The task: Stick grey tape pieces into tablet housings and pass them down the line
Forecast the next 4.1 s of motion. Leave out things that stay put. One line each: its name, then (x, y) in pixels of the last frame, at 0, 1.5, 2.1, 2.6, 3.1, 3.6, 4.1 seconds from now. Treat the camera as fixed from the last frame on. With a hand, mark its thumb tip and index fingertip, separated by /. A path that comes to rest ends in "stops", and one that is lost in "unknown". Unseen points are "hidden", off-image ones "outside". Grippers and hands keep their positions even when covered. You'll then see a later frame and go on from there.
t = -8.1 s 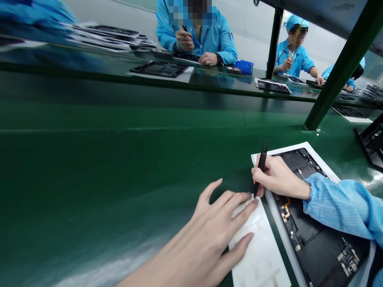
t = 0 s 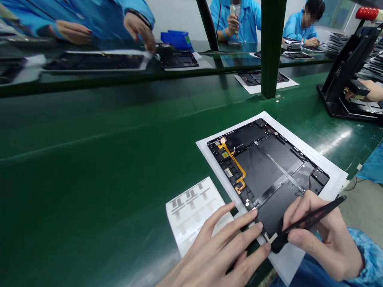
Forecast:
black tweezers: (311, 218) (307, 208) (303, 210) (315, 191) (309, 205) (307, 205) (319, 185)
right hand: (285, 236)/(288, 237) (284, 215)/(288, 222) (282, 218)/(287, 227) (292, 203)/(302, 211) (281, 219)/(291, 224) (281, 219)/(289, 225) (297, 193)/(302, 202)

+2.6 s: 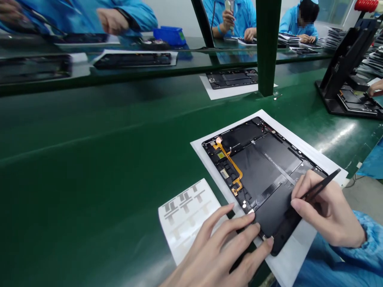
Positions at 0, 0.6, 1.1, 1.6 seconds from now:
black tweezers: (314, 191) (308, 206) (307, 205) (318, 185)
right hand: (291, 204)/(301, 212) (280, 220)/(290, 226) (280, 221)/(288, 227) (296, 193)/(301, 202)

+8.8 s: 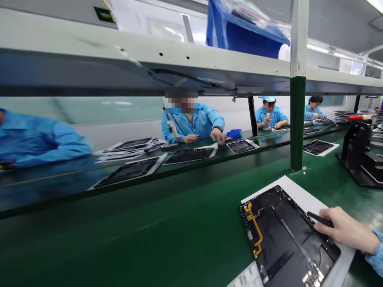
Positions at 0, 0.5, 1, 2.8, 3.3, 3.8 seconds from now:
black tweezers: (321, 220) (328, 212) (325, 206) (262, 243) (261, 242) (257, 246)
black tablet housing on white paper: (287, 239) (294, 238) (298, 227) (293, 247) stops
right hand: (315, 224)/(328, 230) (327, 214)/(329, 220) (330, 209)/(327, 211) (246, 255)/(256, 263) (250, 254)/(257, 263) (242, 263)/(255, 267)

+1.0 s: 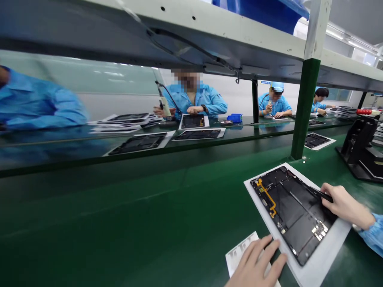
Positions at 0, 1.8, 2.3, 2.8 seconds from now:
black tweezers: (321, 194) (262, 219) (260, 219) (257, 221)
black tablet housing on white paper: (292, 210) (291, 225) stops
right hand: (325, 197)/(322, 198) (246, 228)/(255, 236) (249, 229)/(256, 236) (242, 235)/(254, 239)

